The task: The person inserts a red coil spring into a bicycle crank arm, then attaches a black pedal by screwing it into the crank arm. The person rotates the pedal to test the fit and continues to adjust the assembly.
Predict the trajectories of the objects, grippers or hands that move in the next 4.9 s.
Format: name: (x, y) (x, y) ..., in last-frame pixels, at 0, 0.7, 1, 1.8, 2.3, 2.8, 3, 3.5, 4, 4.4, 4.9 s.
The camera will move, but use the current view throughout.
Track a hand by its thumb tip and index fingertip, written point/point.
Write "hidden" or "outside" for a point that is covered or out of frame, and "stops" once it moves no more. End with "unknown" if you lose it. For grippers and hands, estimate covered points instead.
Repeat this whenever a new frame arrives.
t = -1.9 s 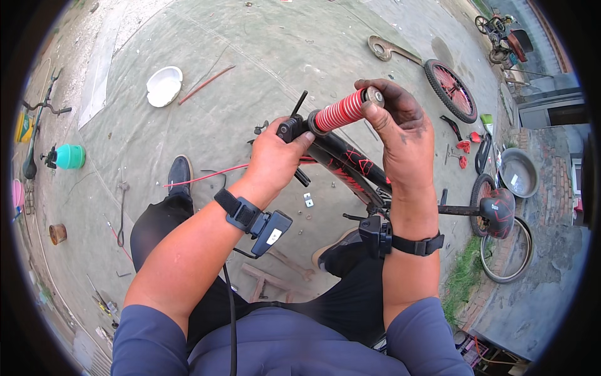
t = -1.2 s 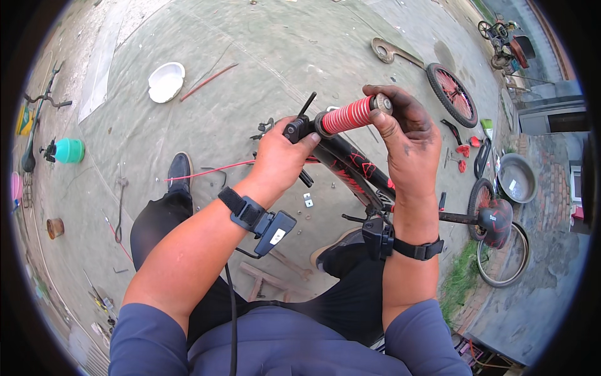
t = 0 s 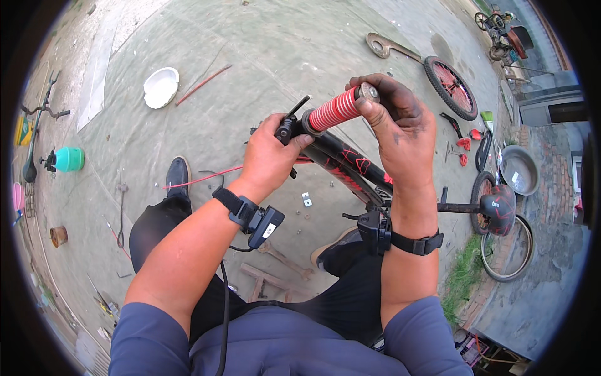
fork steerer tube with red ribbed spacers: (335, 109) (338, 109) (339, 109) (342, 108) (342, 107) (344, 104) stops
black clamp with lever: (287, 129) (289, 129) (288, 129) (289, 129) (287, 129) (287, 127) (288, 127) (297, 120) (303, 117) stops
left hand: (303, 138)/(290, 123) (306, 140)/(290, 125) (305, 139)/(290, 125) (310, 140)/(290, 127) (306, 139)/(289, 125) (309, 138)/(289, 124) (310, 139)/(290, 125) (319, 131)/(303, 102) (319, 129)/(307, 103) stops
right hand: (359, 102)/(361, 79) (359, 97)/(365, 82) (361, 102)/(368, 81) (369, 99)/(381, 69) (373, 95)/(386, 66) (376, 92)/(390, 63) (376, 89)/(390, 62) (373, 91)/(388, 60) stops

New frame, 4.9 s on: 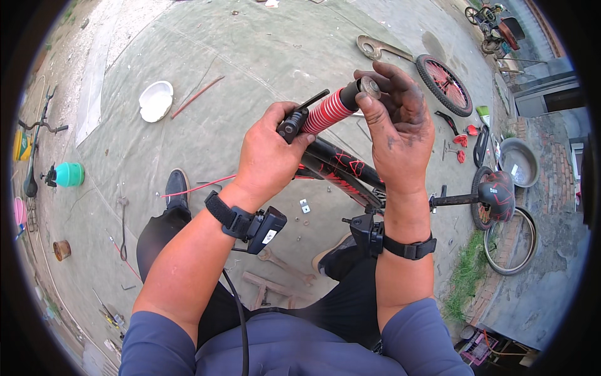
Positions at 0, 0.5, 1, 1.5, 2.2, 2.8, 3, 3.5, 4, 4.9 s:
black and red bicycle frame: (348, 165) (347, 165) (347, 165) (349, 168) (355, 166) (357, 167) (362, 167) stops
black clamp with lever: (293, 124) (294, 124) (294, 124) (295, 127) (293, 133) (292, 134) (290, 132) (281, 131) stops
left hand: (309, 135)/(297, 111) (309, 135)/(298, 110) (309, 137)/(297, 111) (307, 137)/(296, 113) (308, 142)/(295, 119) (307, 142)/(294, 119) (306, 142)/(292, 118) (298, 142)/(289, 116) stops
right hand: (356, 97)/(375, 64) (359, 96)/(373, 67) (365, 95)/(369, 71) (348, 112)/(365, 77) (366, 106)/(380, 81) (365, 105)/(382, 78) (370, 100)/(383, 72) (365, 98)/(380, 67) stops

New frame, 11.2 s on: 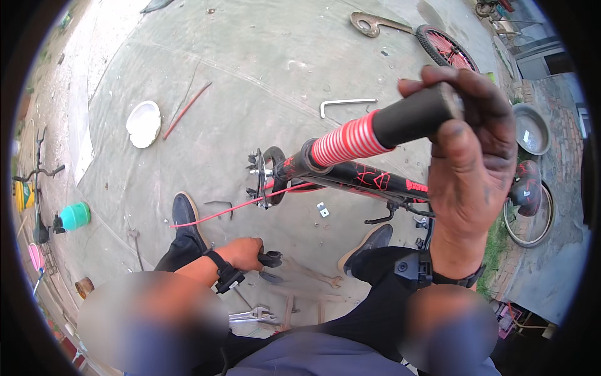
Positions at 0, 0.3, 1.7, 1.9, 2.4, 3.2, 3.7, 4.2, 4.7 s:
black and red bicycle frame: (372, 180) (412, 210) (447, 201) (449, 201) (443, 198) (435, 193) (434, 193) (435, 193) (439, 195)
fork steerer tube with red ribbed spacers: (362, 136) (374, 148) (376, 121) (372, 119) (346, 136) (336, 125) (331, 133) (331, 138) (339, 145)
black handlebar stem: (269, 258) (259, 255) (323, 118) (316, 109) (377, 66) (398, 47) (397, 65) (379, 69) (344, 72)
left hand: (259, 269)/(256, 253) (253, 284)/(254, 250) (351, 141)/(311, 95) (355, 137)/(309, 88) (377, 133)/(368, 44) (358, 64)/(372, 19) (373, 100)/(378, 47) (342, 110)/(375, 49) (313, 119)/(321, 28)
right hand: (459, 136)/(460, 61) (419, 122)/(433, 68) (370, 141)/(357, 91) (371, 137)/(353, 90) (352, 128)/(339, 85) (335, 126)/(326, 98) (330, 131)/(320, 101) (331, 128)/(323, 107) (343, 127)/(332, 115)

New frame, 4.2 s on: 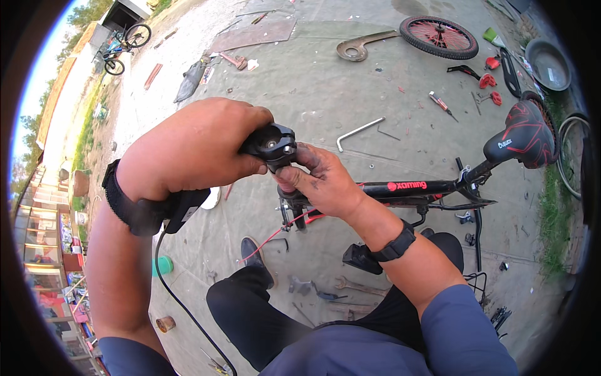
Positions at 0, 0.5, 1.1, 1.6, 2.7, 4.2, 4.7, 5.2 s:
black and red bicycle frame: (390, 189) (386, 190) (381, 188) (378, 190) (328, 196) (317, 194) stops
black handlebar stem: (262, 143) (257, 149) (267, 148) (274, 144) (266, 148) (266, 154) stops
left hand: (250, 171)/(261, 132) (248, 177)/(243, 131) (297, 182)/(277, 153) (304, 178)/(285, 145) (299, 175)/(290, 144) (293, 175)/(295, 147) (300, 173)/(292, 143) (303, 175)/(294, 154)
right hand: (278, 173)/(274, 162) (281, 171)/(277, 166) (290, 173)/(283, 157) (297, 172)/(288, 152) (288, 183)/(288, 115) (283, 183)/(278, 129) (285, 177)/(278, 129) (290, 181)/(284, 133)

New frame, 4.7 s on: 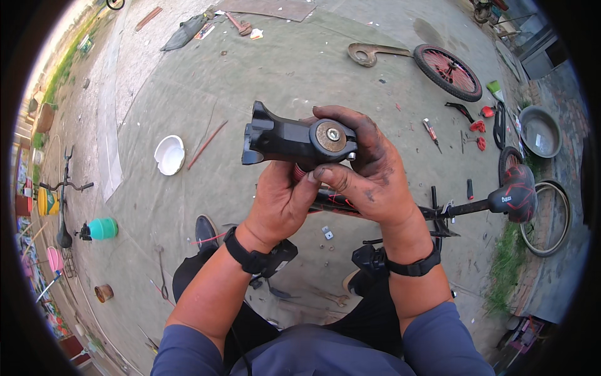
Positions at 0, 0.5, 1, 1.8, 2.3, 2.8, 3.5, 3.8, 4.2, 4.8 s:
fork steerer tube with red ribbed spacers: (301, 173) (299, 173) (301, 172) (303, 169) (302, 172) (303, 170) (310, 163) (311, 162) (306, 169) (302, 171)
black handlebar stem: (296, 140) (295, 141) (295, 144) (299, 138) (296, 143) (298, 138) (305, 125) (304, 125) (300, 138) (296, 144)
left hand: (319, 172)/(315, 134) (318, 175)/(310, 146) (321, 176)/(308, 151) (309, 187)/(297, 158) (307, 189)/(295, 161) (307, 190)/(297, 160) (319, 182)/(305, 149) (318, 177)/(308, 148) (316, 176)/(309, 150) (320, 176)/(314, 149)
right hand: (312, 175)/(318, 114) (313, 181)/(318, 121) (312, 177)/(317, 127) (315, 172)/(321, 122) (314, 173)/(318, 125) (313, 172)/(321, 119) (322, 163)/(334, 103) (320, 165)/(331, 107) (317, 175)/(323, 125) (311, 175)/(324, 110)

